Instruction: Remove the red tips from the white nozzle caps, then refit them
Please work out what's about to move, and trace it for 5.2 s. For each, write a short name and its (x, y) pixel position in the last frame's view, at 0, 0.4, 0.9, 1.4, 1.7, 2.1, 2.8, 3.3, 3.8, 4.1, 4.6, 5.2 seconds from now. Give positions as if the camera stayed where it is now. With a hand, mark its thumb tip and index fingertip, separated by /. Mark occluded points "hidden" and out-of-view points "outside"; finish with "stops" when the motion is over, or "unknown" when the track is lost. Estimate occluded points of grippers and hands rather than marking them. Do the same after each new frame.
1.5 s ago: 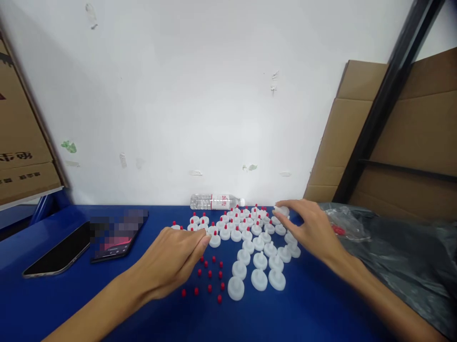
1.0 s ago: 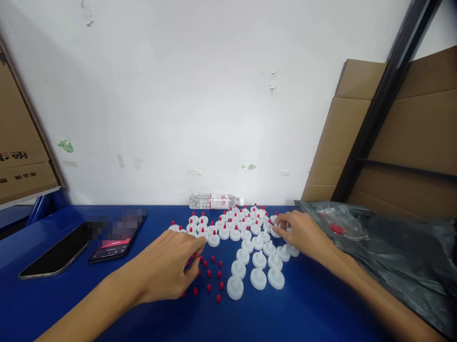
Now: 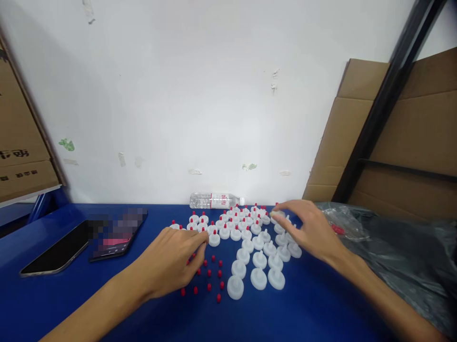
white nozzle cap: (275, 219) (275, 219) (275, 219) (275, 219) (275, 219) (275, 219) (283, 213) (251, 235) (240, 280) (245, 256) (276, 213) (274, 220)
white nozzle cap: (278, 217) (239, 277) (257, 227) (268, 222) (268, 228) (268, 228) (268, 228) (268, 228) (268, 228) (268, 228) hidden hidden
small red tip: (277, 205) (231, 276) hidden hidden hidden hidden hidden hidden hidden hidden hidden hidden
left hand: (202, 245)/(200, 256) (229, 282)/(226, 280) (208, 243)/(195, 267) (208, 261)/(209, 265) (211, 267)/(212, 269) (213, 269)/(217, 268) (205, 256)/(220, 240) (214, 263)/(227, 256) (225, 290)/(225, 301) (220, 259)/(207, 288) (205, 251)/(211, 255) (203, 255)/(210, 265)
right hand: (275, 217)/(274, 215) (246, 287)/(242, 284) (266, 236)/(260, 235) (272, 216)/(274, 231) (272, 218)/(273, 232) (277, 213)/(273, 213) (286, 205)/(278, 208) (257, 244)/(245, 229) (239, 303)/(226, 282) (253, 264)/(241, 257) (278, 211)/(270, 214) (281, 208)/(270, 211)

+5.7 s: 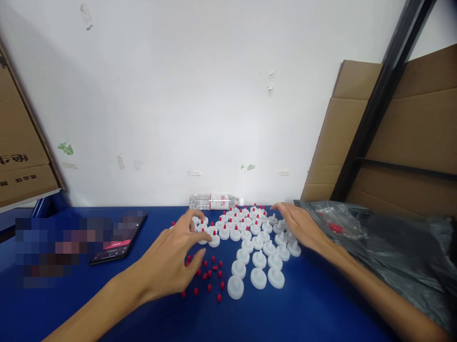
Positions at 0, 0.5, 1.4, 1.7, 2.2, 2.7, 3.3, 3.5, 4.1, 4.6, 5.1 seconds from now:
white nozzle cap: (173, 230) (172, 230) (240, 265) (242, 270) (292, 192) (280, 214) (277, 218) hidden hidden hidden hidden
white nozzle cap: (180, 236) (180, 236) (180, 236) (180, 236) hidden hidden hidden (179, 234) (244, 277) (238, 266) (289, 199)
small red tip: (173, 223) hidden hidden (221, 263) hidden hidden hidden hidden hidden hidden hidden
small red tip: (180, 228) (180, 228) (180, 228) (180, 228) (180, 228) (180, 228) (198, 245) (207, 253) (234, 277) (216, 261) (204, 251)
left hand: (198, 249)/(210, 245) (174, 221)/(179, 220) (225, 271)/(232, 270) (215, 266)/(229, 267) (204, 249)/(212, 256) (207, 260)/(206, 269) (187, 227)/(188, 227) (179, 225)/(176, 232) (231, 278)/(234, 280) (227, 266)/(227, 280) (199, 230)/(194, 243)
right hand: (281, 206)/(271, 210) (290, 198)/(287, 194) (236, 278)/(231, 258) (233, 287)/(232, 270) (282, 190)/(283, 193) (278, 207)/(277, 212) (284, 199)/(281, 205) (278, 203)/(274, 209) (236, 299)/(230, 260) (231, 282)/(225, 249) (282, 200)/(284, 195)

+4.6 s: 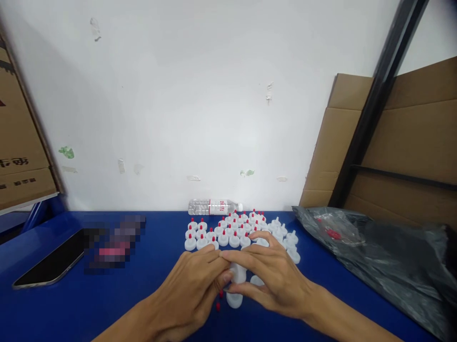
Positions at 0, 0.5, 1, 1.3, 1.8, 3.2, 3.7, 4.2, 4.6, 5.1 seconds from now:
white nozzle cap: (237, 274) (288, 206) (289, 214) (290, 223) hidden hidden hidden hidden hidden hidden
white nozzle cap: (190, 244) hidden hidden hidden (190, 244) (240, 273) (289, 208) (288, 217) hidden hidden
small red tip: (214, 268) (202, 257) (193, 249) (195, 264) hidden hidden hidden hidden hidden hidden
small red tip: (201, 236) (201, 236) (201, 236) (201, 236) (201, 236) (201, 236) (201, 236) (201, 236) (198, 238) (194, 241)
left hand: (226, 273)/(226, 288) (199, 236)/(193, 249) (194, 251)/(201, 255) (192, 261)/(193, 267) (190, 232)/(194, 228) (206, 265)/(212, 277) (208, 258)/(209, 263) (209, 278)/(212, 284) (201, 244)/(207, 241) (196, 241)/(193, 245)
right hand: (231, 290)/(224, 256) (281, 207)/(282, 201) (285, 212)/(285, 212) (291, 219)/(290, 221) (287, 215)/(288, 221) (242, 273)/(237, 263) (283, 208)/(283, 206) (284, 212)/(284, 212) (285, 209)/(282, 214) (289, 203)/(284, 209)

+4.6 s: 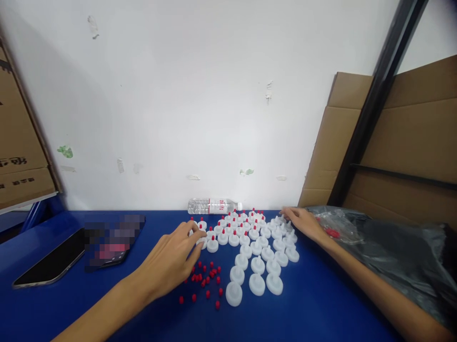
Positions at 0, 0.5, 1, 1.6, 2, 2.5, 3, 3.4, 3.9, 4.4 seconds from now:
white nozzle cap: (202, 242) (195, 248) (238, 272) (274, 220) (279, 225) hidden hidden hidden hidden hidden
small red tip: (198, 237) (194, 240) (226, 278) hidden hidden hidden hidden hidden hidden hidden
left hand: (201, 243)/(207, 240) (196, 240)/(193, 244) (226, 278)/(223, 281) (215, 260)/(210, 274) (210, 277)/(209, 285) (200, 246)/(203, 257) (198, 240)/(203, 235) (204, 245)/(215, 234) (203, 243)/(216, 232) (205, 244)/(218, 238)
right hand: (284, 208)/(282, 213) (288, 202)/(283, 208) (235, 294)/(227, 260) (272, 223)/(264, 218) (272, 221)/(274, 223) (273, 234)/(275, 240) (270, 235)/(274, 239) (268, 237)/(275, 240) (277, 209)/(277, 202) (274, 213)/(271, 203)

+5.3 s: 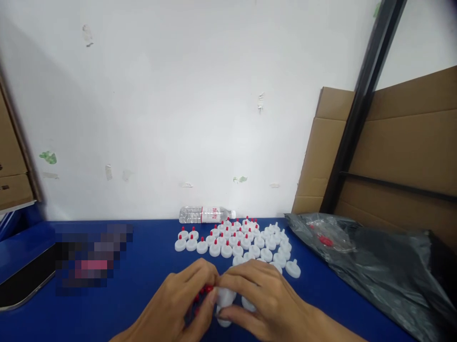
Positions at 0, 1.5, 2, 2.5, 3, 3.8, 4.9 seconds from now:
white nozzle cap: (226, 295) (225, 259) (225, 261) hidden hidden (223, 262) (223, 262)
white nozzle cap: (180, 245) (180, 245) (179, 249) hidden hidden hidden (183, 263)
white nozzle cap: hidden hidden hidden (221, 265) (226, 280) (240, 261) hidden
left hand: (214, 289)/(217, 296) (180, 242)/(189, 230) (176, 243)/(181, 243) (208, 268)/(211, 267) (212, 278)/(211, 290) (199, 280)/(205, 278) (187, 250)/(193, 251)
right hand: (220, 322)/(216, 283) (232, 258)/(226, 261) (232, 255)/(228, 262) (222, 296)/(217, 256) (221, 294)/(216, 274) (238, 268)/(233, 254) (243, 252)/(232, 248)

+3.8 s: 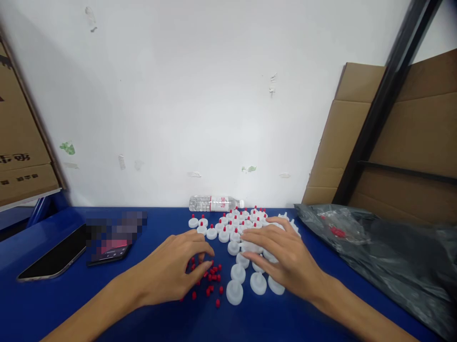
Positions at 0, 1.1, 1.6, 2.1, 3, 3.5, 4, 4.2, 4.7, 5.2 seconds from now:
white nozzle cap: hidden hidden (239, 275) (246, 247) (255, 225) hidden hidden hidden hidden hidden
white nozzle cap: hidden hidden hidden hidden hidden (256, 224) (235, 285) (239, 271) (254, 227) (256, 224)
left hand: (209, 262)/(215, 261) (197, 236)/(203, 236) (224, 275)/(227, 266) (213, 258)/(205, 278) (205, 260)/(204, 268) (205, 250)/(204, 261) (226, 283)/(220, 292) (219, 267)/(212, 288) (208, 264)/(204, 273) (204, 264)/(205, 270)
right hand: (248, 253)/(242, 240) (251, 239)/(240, 235) (238, 282)/(238, 275) (249, 255)/(246, 252) (260, 226)/(251, 230) (259, 228)/(254, 225) (232, 301)/(235, 303) (246, 272)/(243, 276) (260, 229)/(251, 231) (262, 223)/(254, 223)

